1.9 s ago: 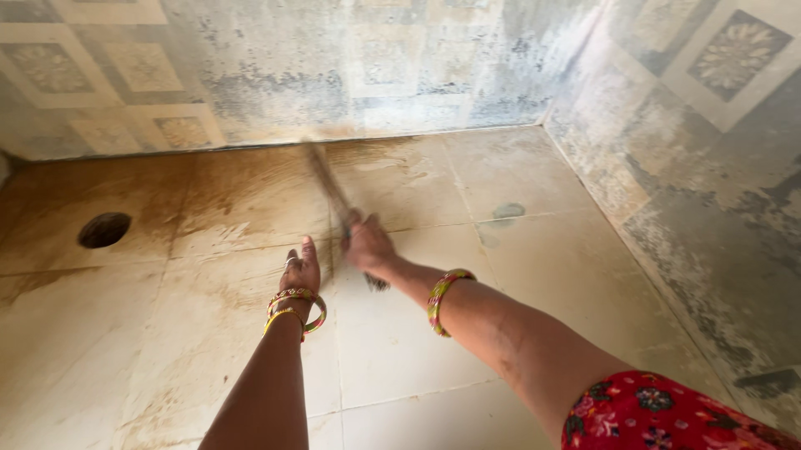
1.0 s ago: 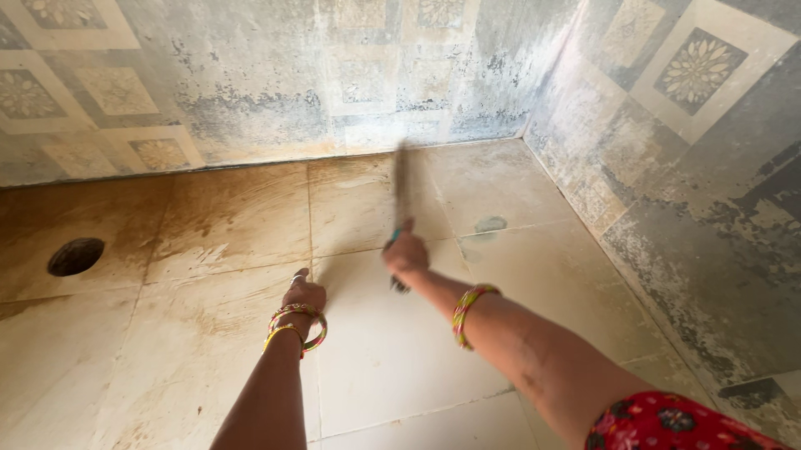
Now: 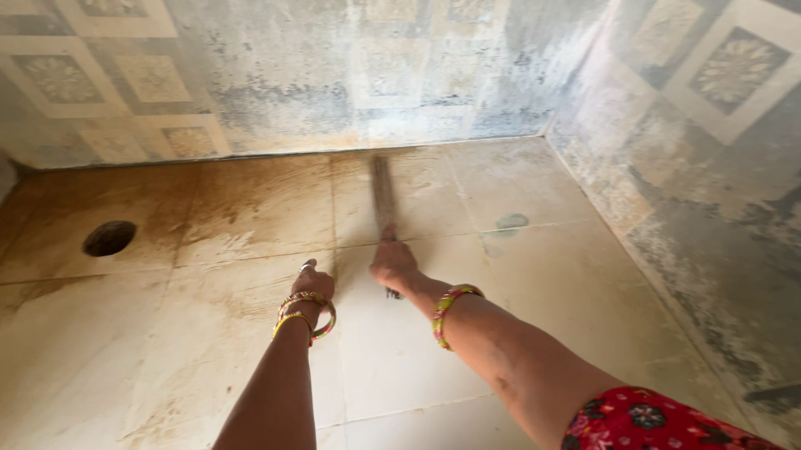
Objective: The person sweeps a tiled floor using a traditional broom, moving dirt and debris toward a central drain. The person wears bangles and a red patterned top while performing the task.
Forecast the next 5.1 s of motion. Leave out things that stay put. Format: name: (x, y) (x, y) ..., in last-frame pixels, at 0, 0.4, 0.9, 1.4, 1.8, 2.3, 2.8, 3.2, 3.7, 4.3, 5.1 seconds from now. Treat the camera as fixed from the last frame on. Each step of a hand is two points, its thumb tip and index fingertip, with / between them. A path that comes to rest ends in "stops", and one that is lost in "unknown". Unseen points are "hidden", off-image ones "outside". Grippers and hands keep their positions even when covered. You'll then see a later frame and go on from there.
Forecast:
stick broom with teal binding: (386, 217) (275, 233) (301, 232) (323, 223) (233, 253) (264, 230) (258, 227) (259, 211) (246, 209) (222, 252) (137, 312)
left hand: (320, 304)/(317, 297) (280, 288)/(278, 286) (277, 297)/(277, 279) (274, 280)/(262, 268) (257, 279)/(246, 270) (248, 279)/(236, 272) (238, 274)/(227, 265) (218, 280)/(208, 269) (193, 288)/(185, 274) (166, 308)/(159, 290) (136, 310)/(155, 331)
right hand: (386, 261)/(400, 222) (298, 279)/(292, 233) (296, 283)/(311, 246) (309, 263)/(330, 226) (278, 289)/(269, 248) (295, 261)/(286, 227) (289, 258)/(278, 228) (279, 239)/(272, 209) (271, 248)/(269, 208) (234, 304)/(244, 258) (224, 334)/(174, 310)

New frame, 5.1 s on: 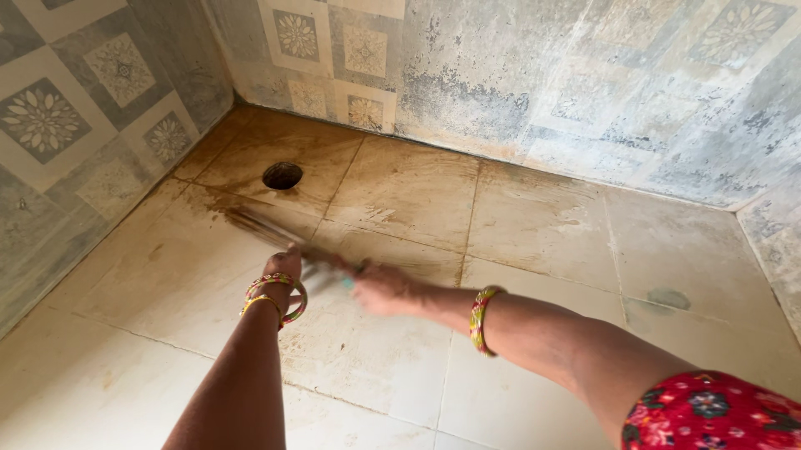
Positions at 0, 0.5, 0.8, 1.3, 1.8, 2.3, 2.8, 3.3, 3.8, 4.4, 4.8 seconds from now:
stick broom with teal binding: (300, 247) (261, 248) (296, 206) (282, 218) (241, 230) (244, 225) (248, 208) (304, 172) (367, 155) (376, 152) (344, 176)
left hand: (290, 241)/(293, 264) (266, 235)/(278, 258) (262, 242)/(271, 263) (239, 244)/(258, 271) (244, 245)/(253, 261) (214, 231)/(229, 253) (229, 224)/(253, 249) (256, 209)/(272, 243) (321, 181)/(323, 208) (313, 192)/(311, 210) (286, 196)/(279, 204)
right hand: (357, 294)/(327, 256) (331, 290)/(304, 255) (317, 242)/(309, 200) (298, 251)/(304, 218) (276, 255)/(266, 230) (291, 251)/(275, 221) (286, 237)/(275, 209) (330, 205)/(325, 177) (389, 182)/(385, 155) (395, 180)/(394, 154) (376, 201)/(367, 177)

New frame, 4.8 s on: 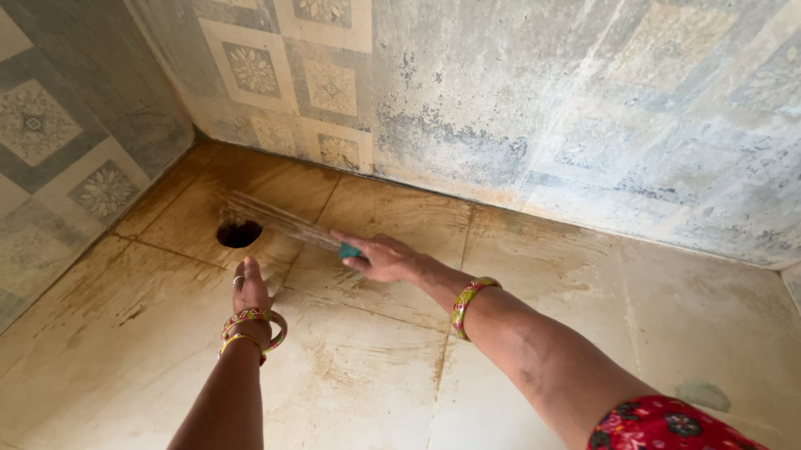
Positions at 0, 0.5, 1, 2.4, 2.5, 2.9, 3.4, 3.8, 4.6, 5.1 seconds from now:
stick broom with teal binding: (313, 235) (316, 210) (290, 209) (355, 208) (391, 198) (382, 197) (382, 219) (341, 248) (374, 231) (368, 246)
left hand: (247, 258)/(244, 262) (238, 262)/(239, 265) (245, 263)/(228, 256) (276, 282)/(251, 255) (278, 287)/(255, 257) (297, 291)/(280, 255) (315, 286)/(287, 267) (319, 291)/(280, 267) (286, 309)/(238, 285) (296, 306)/(245, 291)
right hand: (350, 264)/(341, 233) (350, 236)/(341, 205) (330, 230)/(315, 204) (398, 232)/(379, 204) (428, 229)/(414, 203) (419, 226)/(407, 199) (416, 251)/(406, 219) (379, 280)/(369, 248) (399, 272)/(400, 237) (378, 289)/(388, 270)

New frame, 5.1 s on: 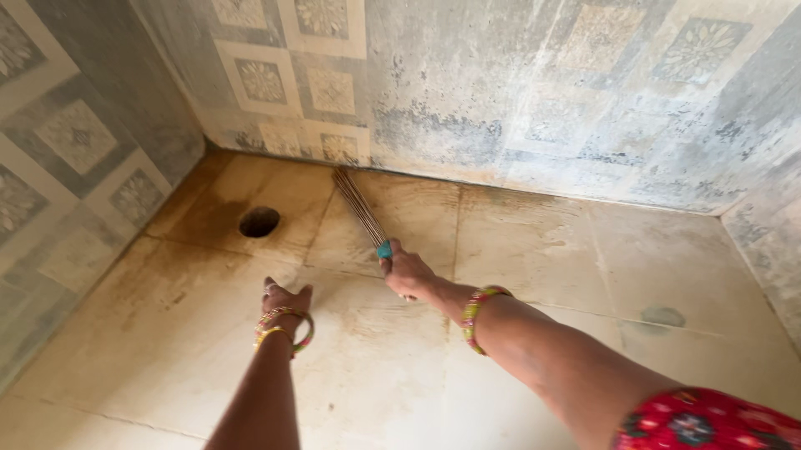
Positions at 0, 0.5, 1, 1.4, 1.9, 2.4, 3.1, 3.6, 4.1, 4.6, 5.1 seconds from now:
stick broom with teal binding: (370, 226) (294, 282) (194, 319) (249, 246) (188, 317) (199, 337) (228, 284) (239, 277) (221, 299) (298, 260) (269, 263)
left hand: (311, 286)/(263, 279) (276, 266)/(251, 287) (198, 307)/(210, 335) (212, 305)/(221, 328) (222, 341)/(198, 335) (207, 374)/(176, 354) (229, 372)/(202, 340) (247, 353)/(224, 318) (243, 360)/(210, 327) (243, 357)/(219, 320) (245, 351)/(220, 313)
right hand: (382, 260)/(389, 247) (338, 303)/(325, 276) (280, 337)/(247, 313) (276, 284)/(274, 255) (257, 329)/(234, 305) (270, 353)/(245, 326) (271, 315)/(260, 283) (283, 322)/(265, 284) (261, 343)/(250, 307) (290, 304)/(304, 281) (289, 308)/(295, 279)

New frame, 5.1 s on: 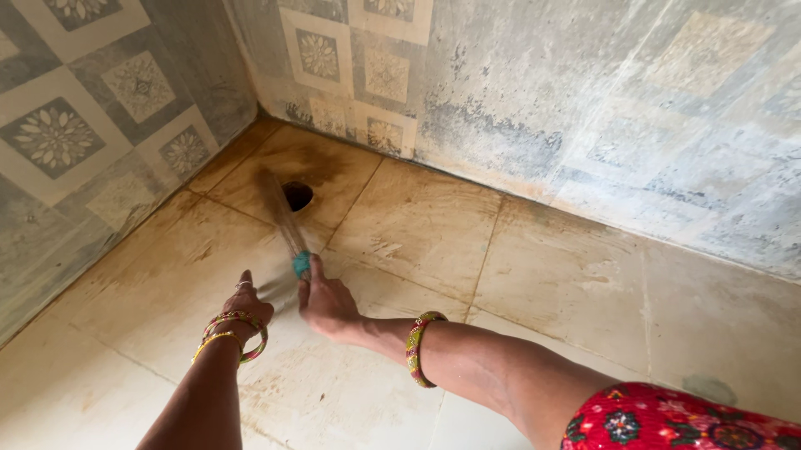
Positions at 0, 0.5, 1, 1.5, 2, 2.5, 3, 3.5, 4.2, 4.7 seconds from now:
stick broom with teal binding: (292, 235) (285, 195) (283, 194) (287, 189) (268, 184) (292, 176) (261, 164) (290, 159) (363, 192) (348, 161)
left hand: (259, 312)/(243, 271) (259, 312)/(241, 270) (270, 304)/(253, 259) (268, 297)/(253, 251) (280, 280)/(260, 265) (261, 282)/(248, 242) (255, 285)/(249, 243) (262, 285)/(255, 249) (293, 280)/(281, 246) (293, 279)/(279, 245)
right hand: (302, 283)/(315, 256) (295, 224)/(302, 207) (282, 221)/(295, 210) (285, 216)/(300, 210) (259, 207)/(278, 204) (281, 203)/(291, 205) (259, 181)/(268, 188) (306, 197)/(311, 188) (408, 219)/(399, 196) (376, 187)/(370, 161)

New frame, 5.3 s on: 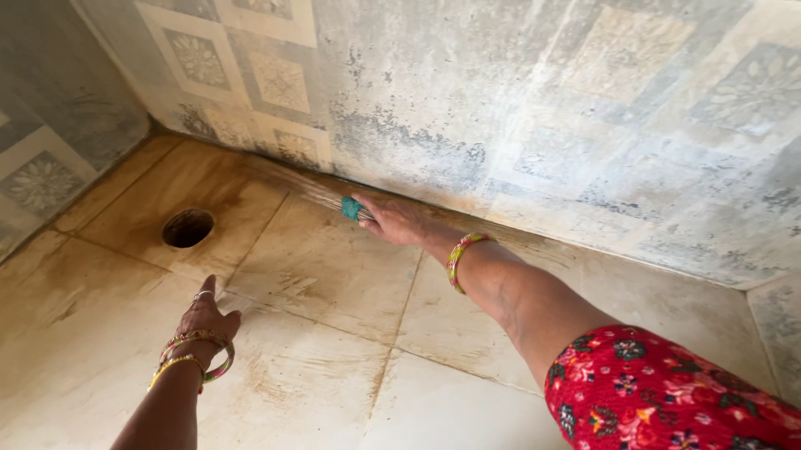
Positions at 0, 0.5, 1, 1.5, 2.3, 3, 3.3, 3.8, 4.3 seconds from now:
stick broom with teal binding: (325, 196) (275, 239) (252, 215) (367, 204) (307, 200) (216, 326) (236, 267) (131, 313) (192, 291)
left hand: (238, 315)/(207, 275) (260, 314)/(207, 281) (240, 325)/(181, 294) (277, 346)/(213, 310) (259, 350)/(175, 356) (198, 363)/(137, 376) (219, 363)/(156, 362) (185, 341)/(156, 354) (203, 325)/(174, 337)
right hand: (362, 225)/(355, 193) (333, 263)/(320, 231) (307, 241)/(295, 210) (405, 238)/(396, 208) (336, 235)/(342, 207) (305, 329)/(276, 298) (292, 296)/(286, 260) (229, 325)/(176, 297) (270, 334)/(250, 295)

